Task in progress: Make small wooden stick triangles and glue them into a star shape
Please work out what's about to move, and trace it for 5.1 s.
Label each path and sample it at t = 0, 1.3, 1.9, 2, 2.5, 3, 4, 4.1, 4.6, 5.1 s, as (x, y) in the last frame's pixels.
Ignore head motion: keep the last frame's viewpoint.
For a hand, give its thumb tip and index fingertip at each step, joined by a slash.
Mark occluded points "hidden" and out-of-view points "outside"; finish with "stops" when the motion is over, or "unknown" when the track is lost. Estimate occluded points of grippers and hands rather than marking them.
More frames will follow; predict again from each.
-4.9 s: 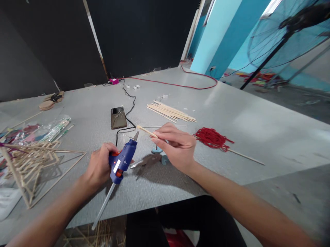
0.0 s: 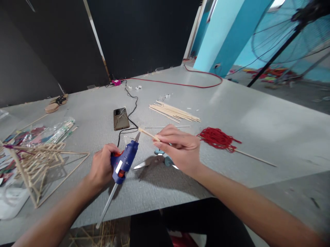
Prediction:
blue hot glue gun: (124, 161) (122, 162) (122, 163) (122, 163) (122, 162) (122, 162) (122, 162) (122, 162) (124, 158) (128, 152)
small wooden stick triangle: (149, 134) (141, 140) (141, 140) (141, 140) (140, 141) (142, 138) (139, 142) (139, 141) (152, 126) (157, 114)
right hand: (153, 143)/(156, 138) (150, 148)/(149, 149) (151, 147)/(149, 147) (151, 147)/(150, 145) (150, 148)/(148, 147) (151, 146)/(150, 145) (149, 149)/(147, 149) (148, 149)/(146, 149) (158, 134)/(158, 133) (167, 115)/(163, 121)

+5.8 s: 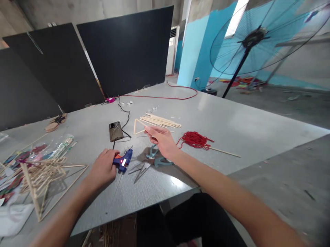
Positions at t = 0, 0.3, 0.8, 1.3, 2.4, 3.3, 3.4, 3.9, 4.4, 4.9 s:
small wooden stick triangle: (139, 128) (132, 138) (126, 157) (124, 156) (124, 154) (128, 149) (128, 149) (125, 155) (125, 153) (128, 149)
left hand: (111, 165)/(120, 155) (115, 156)/(116, 146) (120, 160)/(122, 155) (113, 155)/(118, 151) (115, 158)/(118, 155) (102, 153)/(106, 158) (109, 153)/(111, 155) (119, 158)/(120, 154) (118, 158)/(119, 156) (121, 156)/(123, 160)
right hand: (146, 128)/(144, 132) (138, 141)/(138, 140) (133, 160)/(129, 160) (133, 158)/(131, 158) (132, 157)/(129, 158) (135, 148)/(134, 147) (135, 148)/(135, 148) (133, 156)/(131, 155) (135, 156)/(131, 156) (140, 154)/(131, 156)

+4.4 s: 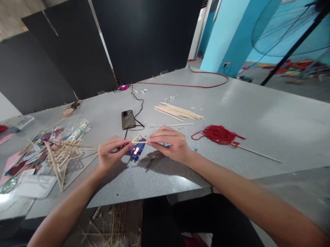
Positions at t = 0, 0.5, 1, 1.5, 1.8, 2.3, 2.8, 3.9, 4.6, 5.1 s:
small wooden stick triangle: (139, 140) (142, 136) (141, 136) (133, 131) (127, 130) (129, 133) (133, 131) (127, 140) (129, 138) (137, 132)
left hand: (131, 145)/(132, 142) (134, 143)/(136, 147) (134, 143)/(136, 151) (129, 138)/(132, 145) (126, 137)/(129, 144) (128, 140)/(131, 147) (129, 140)/(131, 140) (125, 141)/(127, 135) (125, 141)/(129, 137) (102, 123)/(104, 125)
right hand: (149, 144)/(146, 144) (154, 143)/(145, 144) (156, 140)/(145, 140) (142, 141)/(136, 137) (131, 137)/(125, 138) (131, 141)/(128, 141) (142, 126)/(139, 123) (127, 144)/(125, 142) (128, 143)/(125, 139) (136, 128)/(131, 132)

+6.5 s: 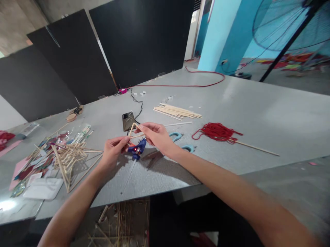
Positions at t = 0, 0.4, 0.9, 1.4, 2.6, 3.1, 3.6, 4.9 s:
small wooden stick triangle: (135, 132) (136, 137) (135, 141) (135, 142) (137, 143) (135, 137) (133, 131) (133, 129)
right hand: (138, 126)/(136, 130) (136, 128)/(136, 132) (135, 137)/(131, 137) (137, 140)/(132, 141) (146, 117)/(141, 124) (140, 123)/(142, 134) (137, 127)/(137, 133) (135, 131)/(137, 136)

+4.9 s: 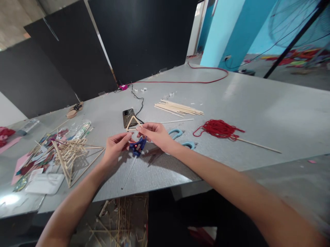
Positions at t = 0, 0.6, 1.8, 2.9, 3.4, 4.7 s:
blue hot glue gun: (138, 146) (138, 146) (138, 146) (138, 146) (138, 146) (160, 116)
small wooden stick triangle: (134, 125) (132, 130) (137, 120) (143, 111) (161, 99) (203, 106)
left hand: (132, 134)/(134, 136) (129, 133)/(131, 136) (120, 128)/(123, 128) (114, 125)/(117, 125) (129, 150)/(138, 142) unknown
right hand: (136, 127)/(138, 133) (134, 132)/(135, 135) (139, 123)/(142, 129) (146, 115)/(148, 123) (162, 100)/(163, 111) (205, 108)/(201, 112)

